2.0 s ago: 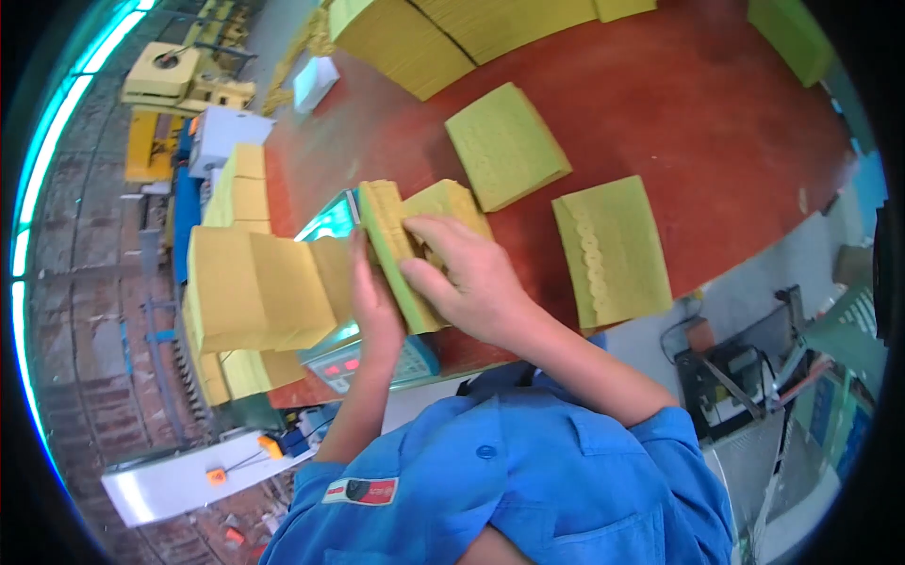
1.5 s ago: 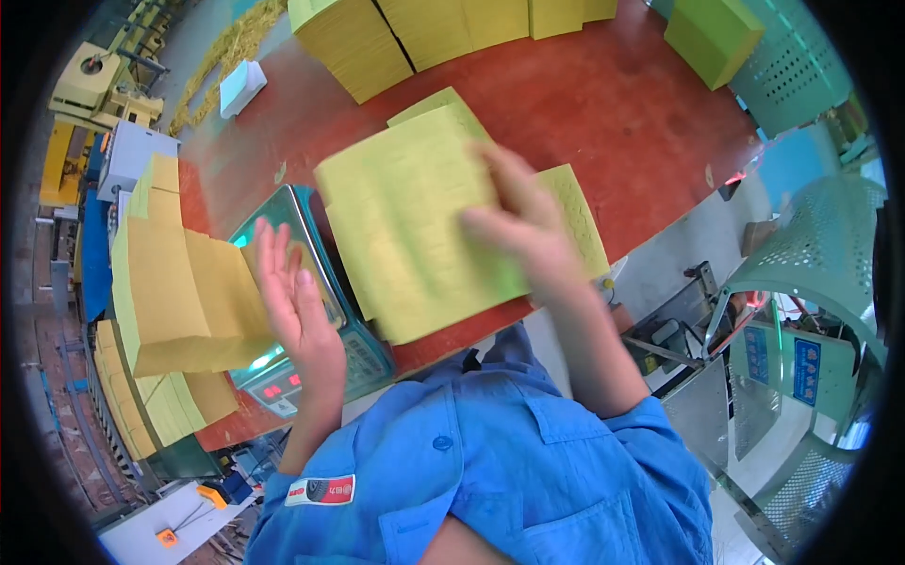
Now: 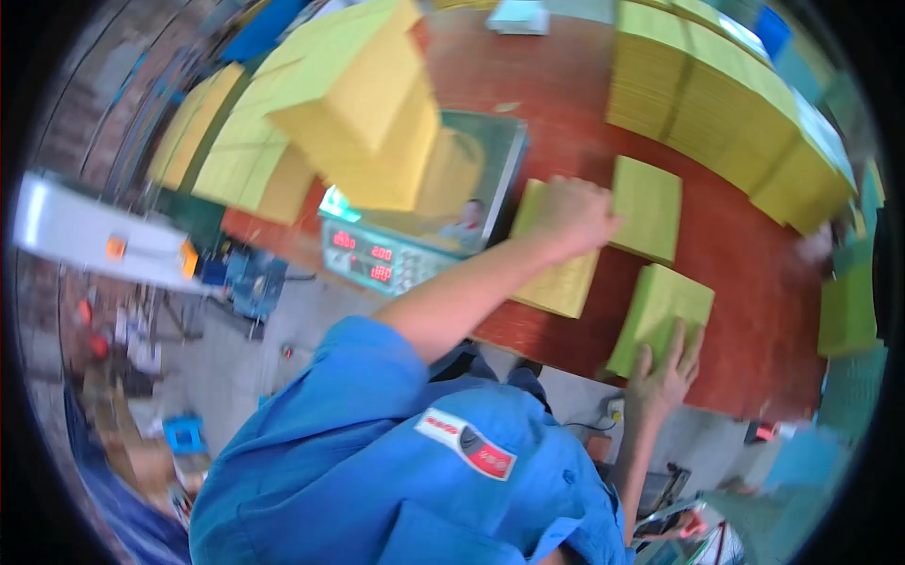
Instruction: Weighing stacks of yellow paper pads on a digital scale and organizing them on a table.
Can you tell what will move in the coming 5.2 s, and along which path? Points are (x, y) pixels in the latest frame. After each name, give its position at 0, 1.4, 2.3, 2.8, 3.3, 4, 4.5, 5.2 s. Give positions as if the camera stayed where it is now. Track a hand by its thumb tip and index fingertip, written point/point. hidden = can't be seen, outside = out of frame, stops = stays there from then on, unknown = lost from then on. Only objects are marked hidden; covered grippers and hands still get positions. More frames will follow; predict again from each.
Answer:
tall yellow paper stack: (361, 113) (362, 122) (374, 138) (493, 37) (545, 29) (576, 8) stops
yellow embossed paper stack: (280, 191) (280, 191) (280, 191) hidden hidden hidden hidden (299, 249)
left hand: (613, 217)/(594, 207) (326, 50)/(365, 68) (332, 76)/(379, 95) (450, 3)/(478, 18) outside (567, 12)/outside (426, 55)/(429, 15) (286, 267)/(280, 216)
right hand: (647, 352)/(683, 323) (438, 73)/(428, 80) (433, 248)/(441, 234) (559, 74)/(538, 80) (595, 88)/(593, 91) (556, 78)/(567, 59) (566, 101)/(572, 88) (305, 298)/(313, 288)

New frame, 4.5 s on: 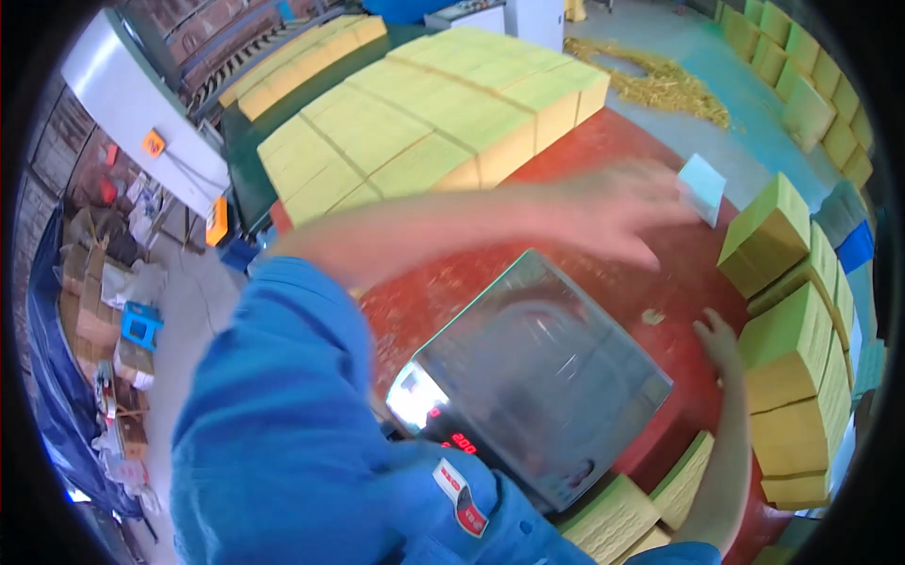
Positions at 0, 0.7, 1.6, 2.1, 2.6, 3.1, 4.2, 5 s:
yellow embossed paper stack: hidden (341, 330) (558, 379) (533, 418) stops
yellow embossed paper stack: hidden (403, 194) (403, 194) (428, 206) (321, 323) (307, 349) (609, 398) (612, 373)
left hand: (650, 255)/(686, 206) (338, 363)/(356, 303) (437, 332)/(455, 364) (431, 230)/(442, 180) (282, 323)/(298, 298) (288, 350)/(312, 329) (637, 300)/(641, 284) (573, 233)/(607, 247)
right hand: (699, 325)/(709, 308) (343, 392)/(351, 369) (548, 448)/(572, 398) (417, 456)/(440, 412) (341, 338)/(369, 316) (312, 381)/(348, 357) (690, 375)/(659, 366) (689, 398)/(671, 363)

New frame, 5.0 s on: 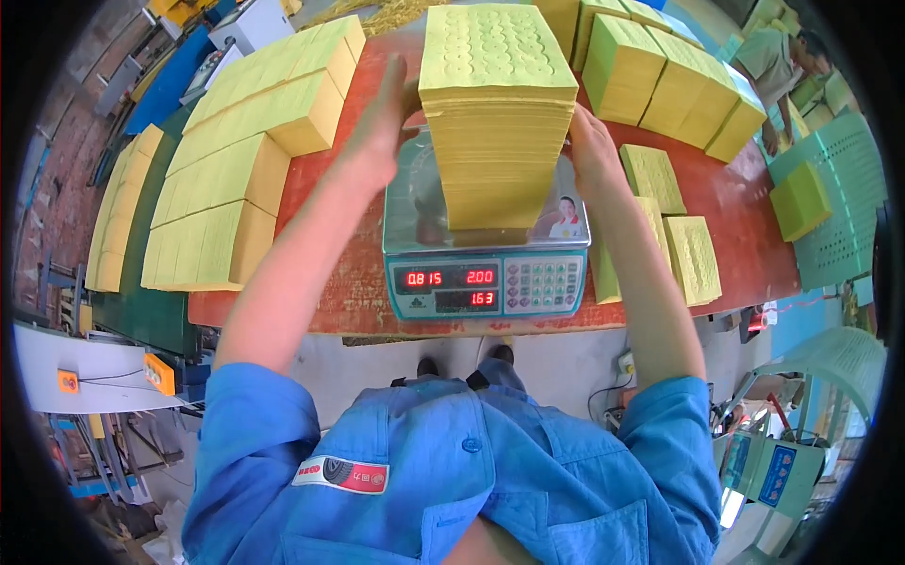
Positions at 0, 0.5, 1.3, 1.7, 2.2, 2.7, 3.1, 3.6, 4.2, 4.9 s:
yellow embossed paper stack: (498, 99) (508, 103) (489, 116) stops
thin bunch of yellow sheets: hidden hidden hidden hidden (521, 42) (532, 29) (571, 305) (617, 310) (645, 251) (634, 251)
left hand: (408, 58)/(437, 75) (379, 115)/(400, 111) (281, 212)/(326, 210) (426, 66)/(448, 41) (482, 81)/(488, 47) (491, 68)/(493, 61) (512, 382)/(523, 367) (572, 310)/(577, 313) (586, 263)/(584, 274) (585, 263)/(575, 273)
right hand: (565, 95)/(540, 103) (579, 109)/(550, 112) (646, 306)/(614, 281) (675, 275)/(643, 257) (653, 279)/(631, 269) (624, 303)/(600, 293) (591, 342)/(563, 293) (617, 355)/(618, 321) (654, 273)/(662, 246) (645, 272)/(649, 248)

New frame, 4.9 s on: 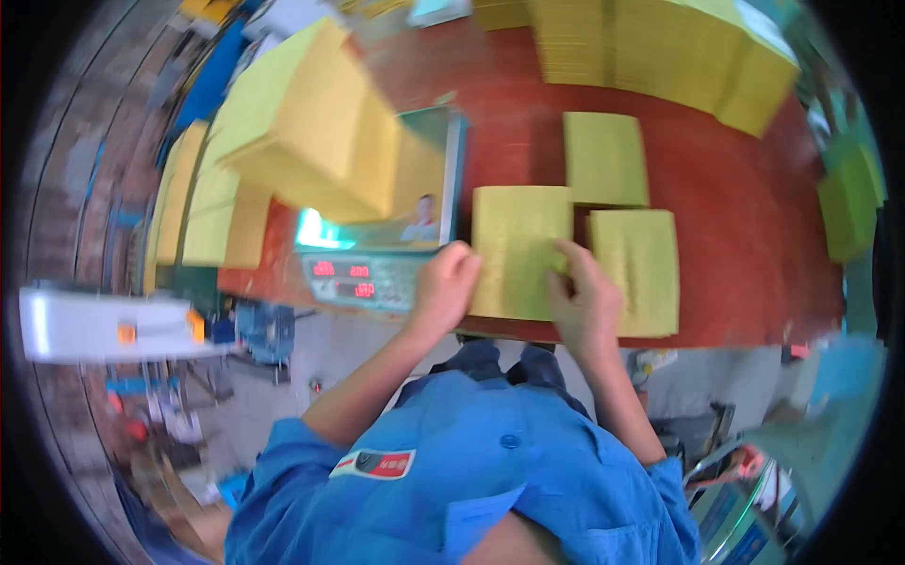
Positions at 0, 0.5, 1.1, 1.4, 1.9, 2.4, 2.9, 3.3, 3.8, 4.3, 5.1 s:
yellow embossed paper stack: (361, 169) (361, 169) (361, 169) (361, 209) (415, 121) (473, 43) (539, 57) (503, 48) stops
yellow embossed paper stack: (290, 113) (290, 113) (290, 113) (324, 122) (349, 185) outside outside outside stops
yellow embossed paper stack: (298, 118) (298, 118) (298, 118) (298, 118) (298, 118) (298, 118) (298, 118) (298, 118) (307, 110) (284, 261) (272, 301)
left hand: (475, 258)/(467, 268) (371, 318)/(369, 328) (234, 93)/(279, 91) (280, 92)/(332, 101) (280, 141)/(350, 165) outside outside (363, 29)/(338, 18) (310, 113)/(291, 98) (281, 291)/(269, 255) (258, 323)/(277, 309)
right hand: (550, 277)/(559, 248) (578, 266)/(582, 240) (417, 133)/(426, 110) (401, 116)/(409, 103) (434, 279)/(423, 259) (505, 36)/(492, 44) (563, 50)/(559, 53) (501, 78)/(514, 71) (298, 235)/(303, 216) (283, 226)/(284, 212) (289, 305)/(296, 292)

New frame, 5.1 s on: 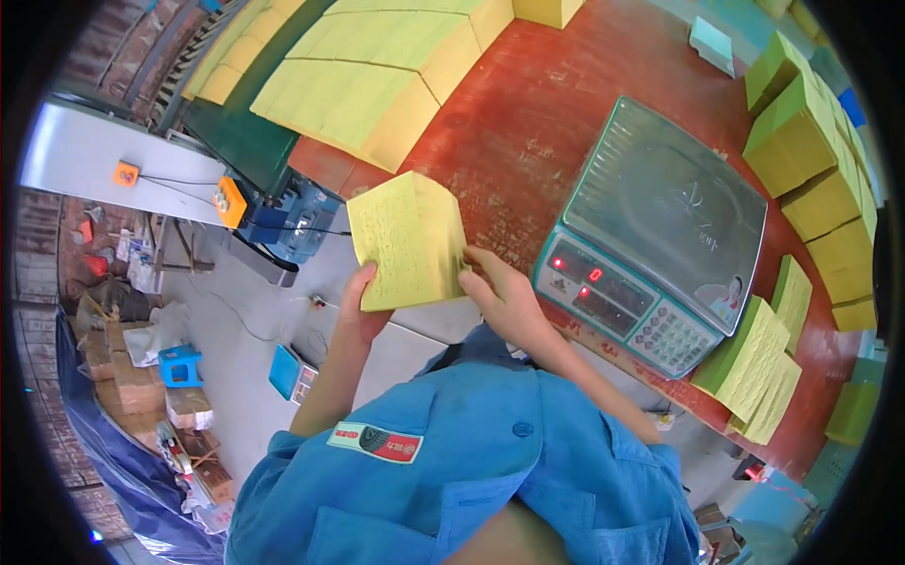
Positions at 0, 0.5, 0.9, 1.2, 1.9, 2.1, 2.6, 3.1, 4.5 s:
yellow embossed paper stack: (407, 243) (637, 262) (746, 248) (714, 217) stops
yellow embossed paper stack: (547, 11) (547, 11) (547, 11) (547, 11) (566, 6) (563, 35) (447, 189) (417, 204) (737, 132)
left hand: (370, 265)/(396, 249) (590, 289)/(590, 208) (703, 235)/(717, 231) (642, 208)/(661, 226) (578, 6)/outside (563, 42)/(580, 15) (403, 214)/(438, 170) (378, 213)/(396, 203) (652, 58)/(685, 42)
right hand: (467, 277)/(471, 257) (647, 277)/(626, 257) (792, 294)/(804, 258) (746, 247)/(764, 217) (666, 208)/(674, 156) (582, 153)/(591, 113) (481, 166)/(500, 135) (451, 223)/(475, 208) (778, 247)/(753, 217)

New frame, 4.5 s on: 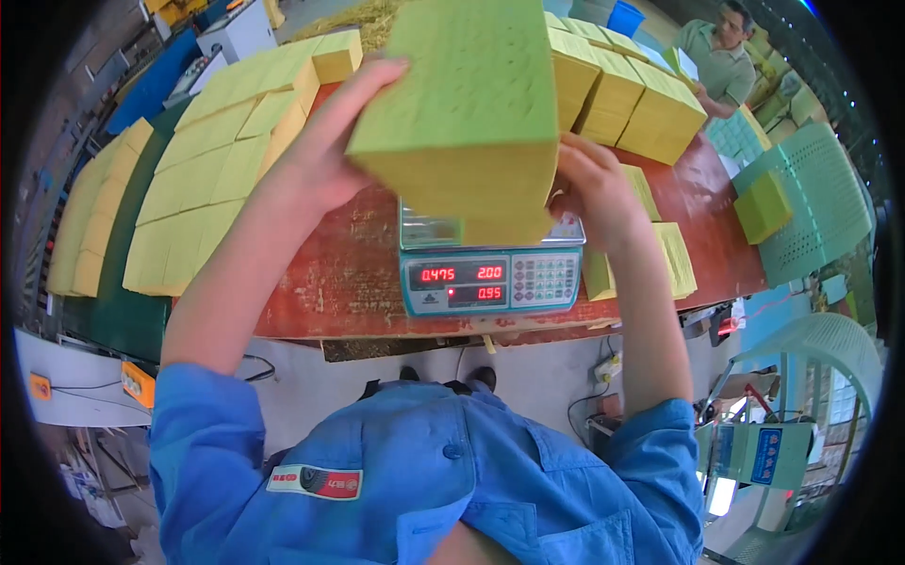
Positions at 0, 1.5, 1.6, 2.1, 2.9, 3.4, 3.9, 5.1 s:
yellow embossed paper stack: (502, 226) (495, 216) (491, 211) (485, 200) stops
yellow embossed paper stack: (460, 106) (504, 126) (508, 116) (501, 127) stops
thin bunch of yellow sheets: hidden hidden hidden hidden hidden (515, 75) (516, 64) (679, 264)
left hand: (390, 100)/(412, 76) (445, 117)/(454, 120) (464, 129)/(468, 122) (272, 193)/(319, 186) (363, 87)/(390, 71) (483, 125)/(502, 78) (488, 104)/(496, 78) (590, 330)/(594, 293)
right hand: (545, 149)/(523, 150) (566, 146)/(543, 135) (553, 141)/(528, 133) (633, 207)/(606, 190) (642, 276)/(620, 263) (646, 298)/(630, 289) (619, 301)/(604, 290) (700, 272)/(694, 253)

